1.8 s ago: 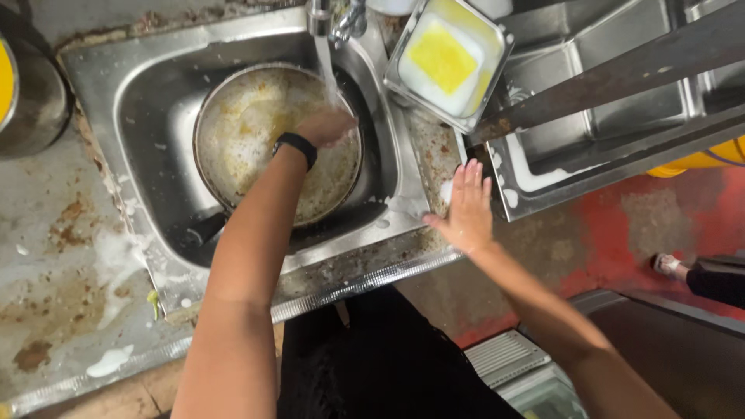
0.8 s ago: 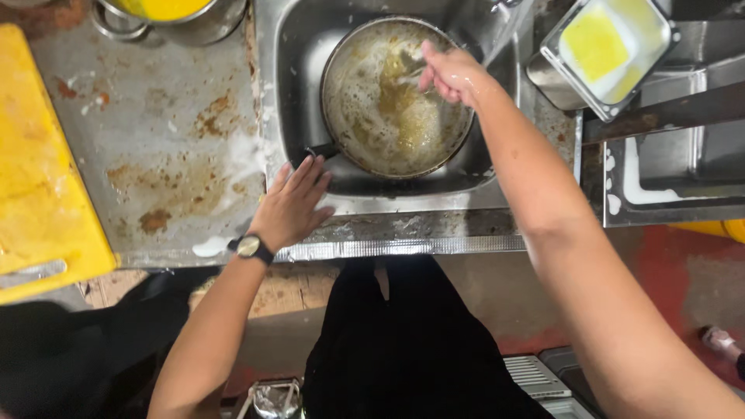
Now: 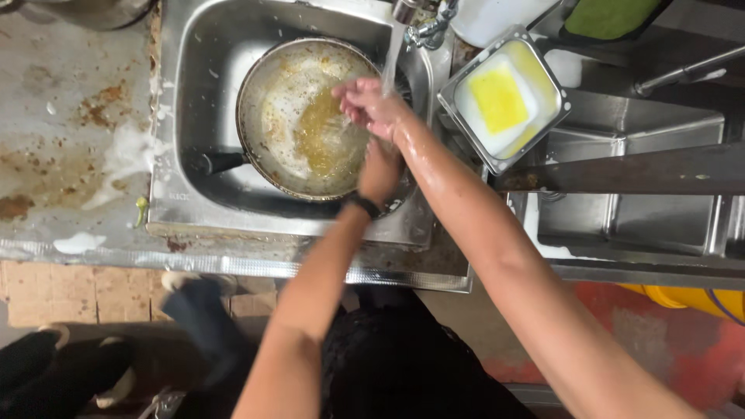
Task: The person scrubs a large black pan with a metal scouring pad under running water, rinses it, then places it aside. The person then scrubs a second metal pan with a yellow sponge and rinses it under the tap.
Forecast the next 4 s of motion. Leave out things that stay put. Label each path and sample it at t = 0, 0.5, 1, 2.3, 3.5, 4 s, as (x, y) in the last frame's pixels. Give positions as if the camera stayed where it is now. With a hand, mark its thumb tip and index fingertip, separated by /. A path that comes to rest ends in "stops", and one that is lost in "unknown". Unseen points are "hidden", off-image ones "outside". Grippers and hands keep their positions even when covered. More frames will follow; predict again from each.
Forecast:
frying pan with black handle: (314, 119) (314, 119) (319, 113) (302, 99) (322, 99) (326, 104)
left hand: (395, 149)/(380, 138) (387, 76)/(397, 81) (226, 167)/(216, 137) (229, 161)/(224, 133) (249, 162)/(238, 143) (255, 167)/(242, 154)
right hand: (347, 95)/(340, 96) (395, 74)/(387, 66) (287, 184)/(297, 173) (315, 59)/(344, 60) (333, 105)/(348, 80) (304, 155)/(309, 131)

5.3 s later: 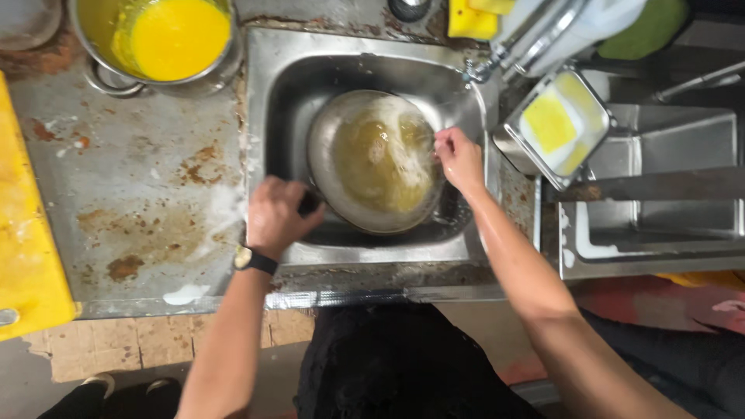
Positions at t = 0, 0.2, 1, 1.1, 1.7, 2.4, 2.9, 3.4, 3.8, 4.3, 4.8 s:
frying pan with black handle: (375, 161) (375, 164) (426, 192) (432, 195) (453, 163) (408, 166) (395, 159) (392, 148) (386, 152) (389, 150) (409, 144)
soapy yellow sponge: (549, 121) (549, 121) (541, 128) (540, 129) (534, 134) (535, 133) (377, 194) (386, 142) (378, 147) (348, 185) (375, 175)
left hand: (323, 207)/(303, 195) (344, 179)/(321, 161) (433, 88)/(393, 70) (440, 88)/(397, 71) (470, 71)/(433, 42) (367, 184)/(348, 165) (332, 224)/(315, 208) (335, 230)/(317, 222) (338, 226)/(320, 224) (337, 228)/(320, 220) (409, 219)/(407, 210)
right hand: (441, 142)/(443, 137) (504, 143)/(500, 135) (513, 145)/(513, 141) (516, 145)/(515, 140) (523, 131)/(530, 131) (530, 141)/(545, 123) (383, 200)/(385, 193) (392, 153)/(383, 134) (376, 155)/(373, 145) (347, 220)/(348, 196) (401, 203)/(399, 200)

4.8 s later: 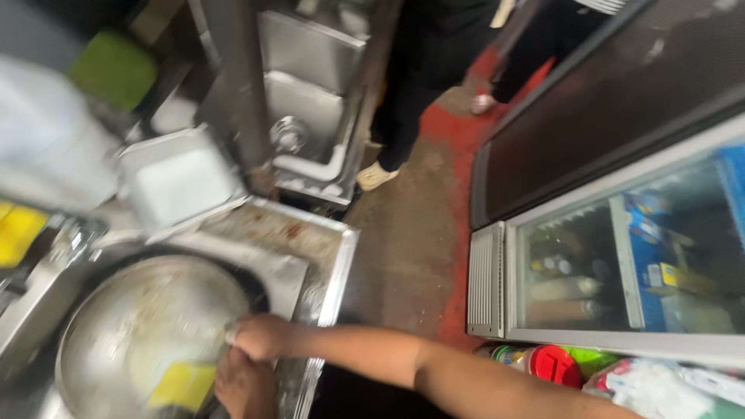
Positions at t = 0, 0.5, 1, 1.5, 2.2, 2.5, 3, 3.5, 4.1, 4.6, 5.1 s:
frying pan with black handle: (157, 343) (153, 311) (146, 345) (165, 356) stops
chrome tap knob: (72, 241) (72, 241) (72, 241) (93, 269) (55, 287) (32, 297) stops
left hand: (253, 350)/(244, 348) (233, 336)/(224, 339) (240, 351)/(224, 344) (173, 340)/(173, 327) (153, 292)/(168, 282) (164, 292)/(180, 286) (166, 278)/(179, 268) (169, 270)/(155, 260) (186, 275)/(188, 265) (180, 268)/(181, 254) (176, 289)/(166, 281)
right hand: (236, 351)/(234, 349) (233, 345)/(219, 337) (215, 311)/(201, 301) (110, 267)/(105, 248) (115, 287)/(99, 282) (143, 283)/(160, 294) (148, 279)/(159, 285) (173, 262)/(162, 278) (83, 272)/(98, 280) (77, 259)/(83, 253) (149, 276)/(160, 279)

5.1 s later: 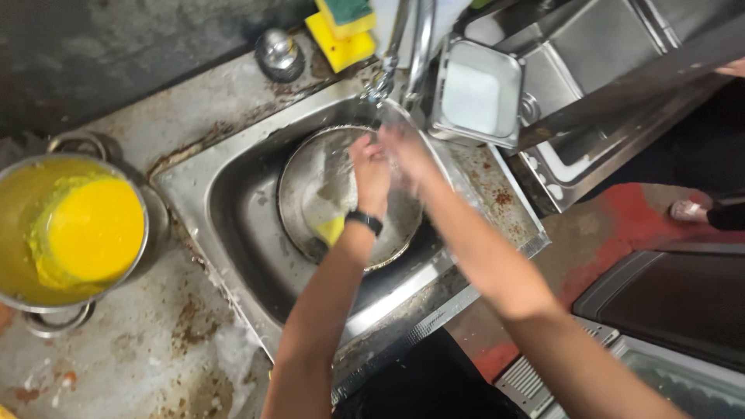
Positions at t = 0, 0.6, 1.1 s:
left hand: (379, 155)/(372, 142) (420, 273)/(399, 249) (448, 274)/(437, 230)
right hand: (382, 131)/(379, 139) (389, 217)/(386, 221) (420, 264)/(406, 205)

